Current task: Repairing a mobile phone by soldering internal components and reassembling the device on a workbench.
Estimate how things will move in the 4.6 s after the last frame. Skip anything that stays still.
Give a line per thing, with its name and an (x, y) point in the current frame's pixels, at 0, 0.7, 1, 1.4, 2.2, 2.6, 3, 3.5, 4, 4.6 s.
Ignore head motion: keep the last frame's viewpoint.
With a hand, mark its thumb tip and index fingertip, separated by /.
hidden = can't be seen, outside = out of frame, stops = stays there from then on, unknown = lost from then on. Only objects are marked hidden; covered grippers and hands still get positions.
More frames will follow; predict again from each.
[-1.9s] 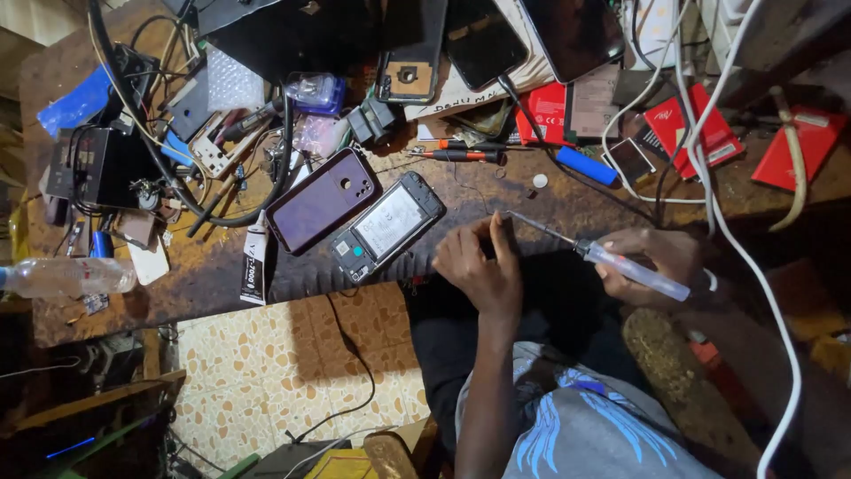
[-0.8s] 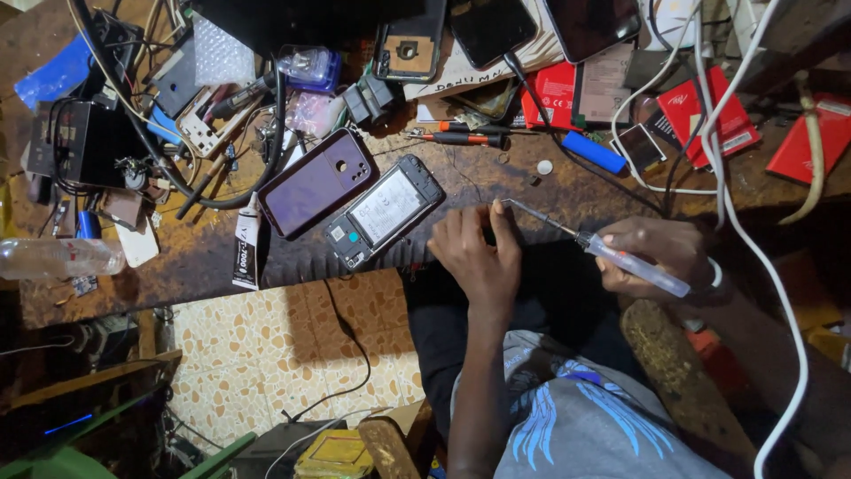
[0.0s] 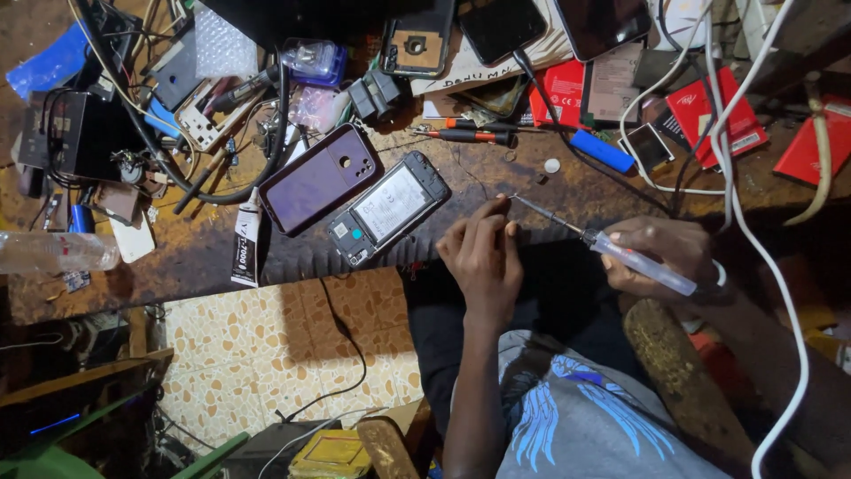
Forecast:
left hand: (511, 222)/(512, 226) (501, 208)/(495, 218) (506, 201)/(500, 205) (507, 197)/(500, 208) (505, 197)/(500, 208) (504, 194)/(499, 208) (501, 194)/(499, 207) (497, 199)/(497, 211) stops

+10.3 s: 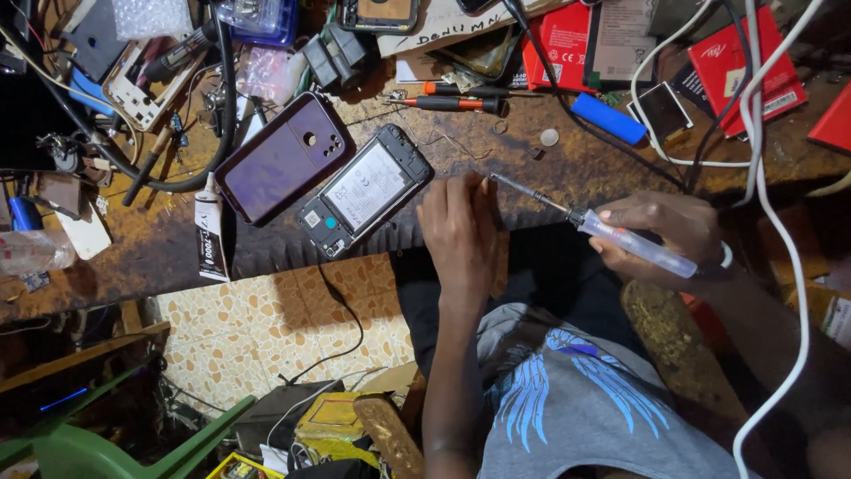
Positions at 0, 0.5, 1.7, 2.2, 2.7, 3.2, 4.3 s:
soldering iron with clear handle: (593, 222) (594, 223) (593, 223) (592, 224) (596, 223) (585, 230) (483, 315)
left hand: (482, 183)/(481, 186) (482, 185)/(481, 188) (480, 189)/(479, 194) (481, 186)/(481, 192) (462, 211)/(469, 222) (474, 260)/(484, 270) (449, 390)/(451, 370)
right hand: (590, 245)/(604, 219) (590, 246)/(604, 218) (592, 249)/(605, 221) (591, 250)/(603, 222) (597, 247)/(612, 220) (603, 289)/(589, 261) (476, 356)/(492, 363)

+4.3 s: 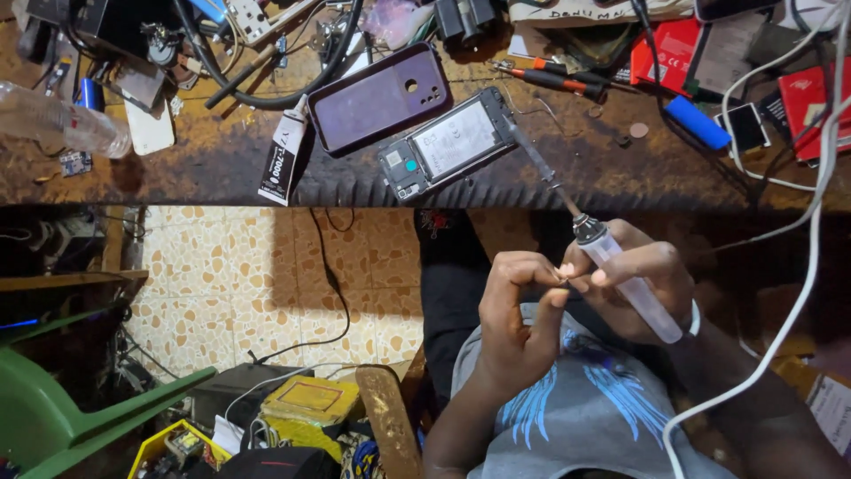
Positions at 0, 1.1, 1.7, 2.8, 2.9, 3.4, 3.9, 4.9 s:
soldering iron with clear handle: (593, 237) (621, 243) (641, 256) (647, 198) (642, 197) (674, 192) (676, 214) (671, 212)
tiny phone component with thin wires: (564, 279) (574, 283) (589, 277) (615, 231) (611, 228) (600, 184) (589, 145) (586, 147)
left hand: (560, 290)/(552, 283) (556, 292)/(562, 283) (583, 279)/(590, 267) (617, 232)/(615, 236) (610, 231)/(611, 234) (572, 169)/(564, 170) (585, 158)/(581, 155) (572, 175)/(581, 156)
right hand: (570, 281)/(597, 280) (591, 286)/(628, 294) (586, 297)/(615, 310) (614, 235)/(642, 235) (616, 234)/(636, 236) (664, 216)/(699, 187) (670, 222)/(685, 202) (665, 222)/(681, 200)

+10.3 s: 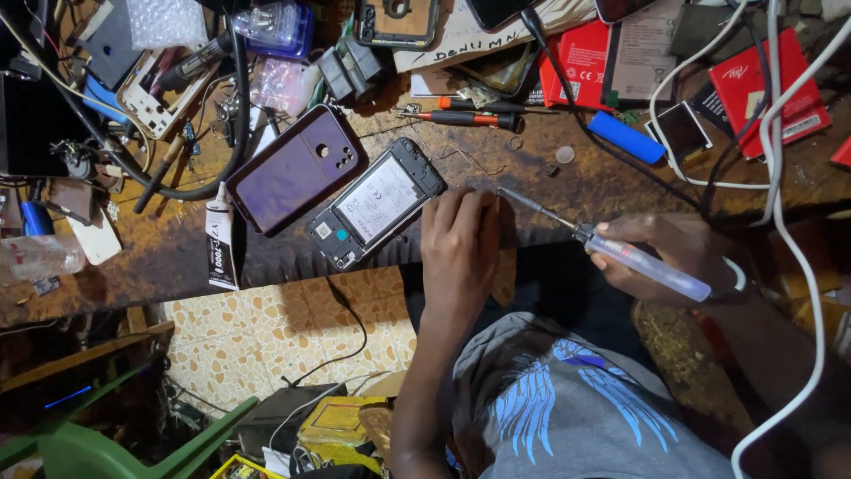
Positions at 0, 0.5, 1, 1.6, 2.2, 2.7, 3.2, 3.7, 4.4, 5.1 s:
soldering iron with clear handle: (600, 242) (601, 244) (611, 229) (586, 275) (585, 265) (560, 268) (617, 229) (603, 251) stops
tiny phone component with thin wires: hidden hidden (516, 286) (541, 322) (538, 324) (531, 328) (483, 212) (493, 196) stops
left hand: (492, 205)/(492, 202) (491, 209)/(488, 204) (508, 290)/(511, 291) (536, 331)/(535, 327) (537, 334)/(529, 327) (522, 337)/(522, 332) (480, 220)/(474, 215) (480, 219)/(481, 207) (476, 216)/(485, 203) (471, 221)/(485, 208)
right hand: (594, 262)/(606, 232) (595, 263)/(606, 232) (620, 276)/(604, 253) (562, 327)/(591, 318) (553, 316)/(567, 324) (555, 336)/(566, 324) (609, 249)/(630, 211) (598, 266)/(614, 244) (599, 259)/(611, 236) (596, 261)/(611, 236)

